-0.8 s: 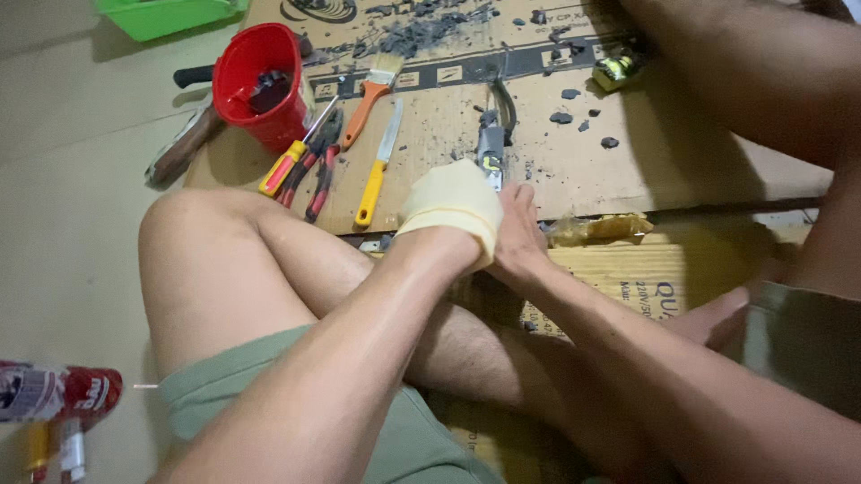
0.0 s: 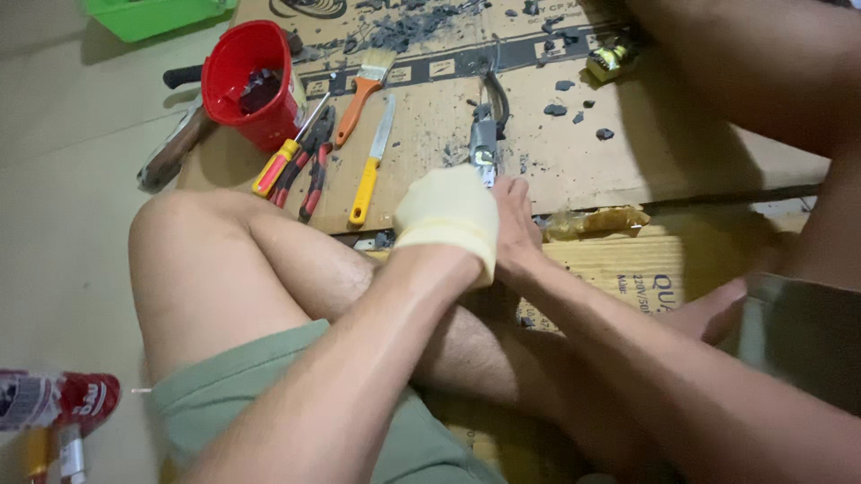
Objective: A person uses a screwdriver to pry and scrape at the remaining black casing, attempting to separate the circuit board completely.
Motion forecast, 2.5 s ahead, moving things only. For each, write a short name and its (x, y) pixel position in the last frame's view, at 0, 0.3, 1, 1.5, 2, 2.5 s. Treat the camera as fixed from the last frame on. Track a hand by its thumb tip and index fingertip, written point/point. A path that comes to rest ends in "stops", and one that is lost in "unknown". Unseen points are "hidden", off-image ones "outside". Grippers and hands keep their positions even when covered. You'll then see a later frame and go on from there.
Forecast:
right hand: (473, 204)/(491, 200) (467, 207)/(492, 201) (459, 215)/(491, 201) (463, 219)/(493, 202) (472, 207)/(493, 199) (462, 209)/(491, 202)

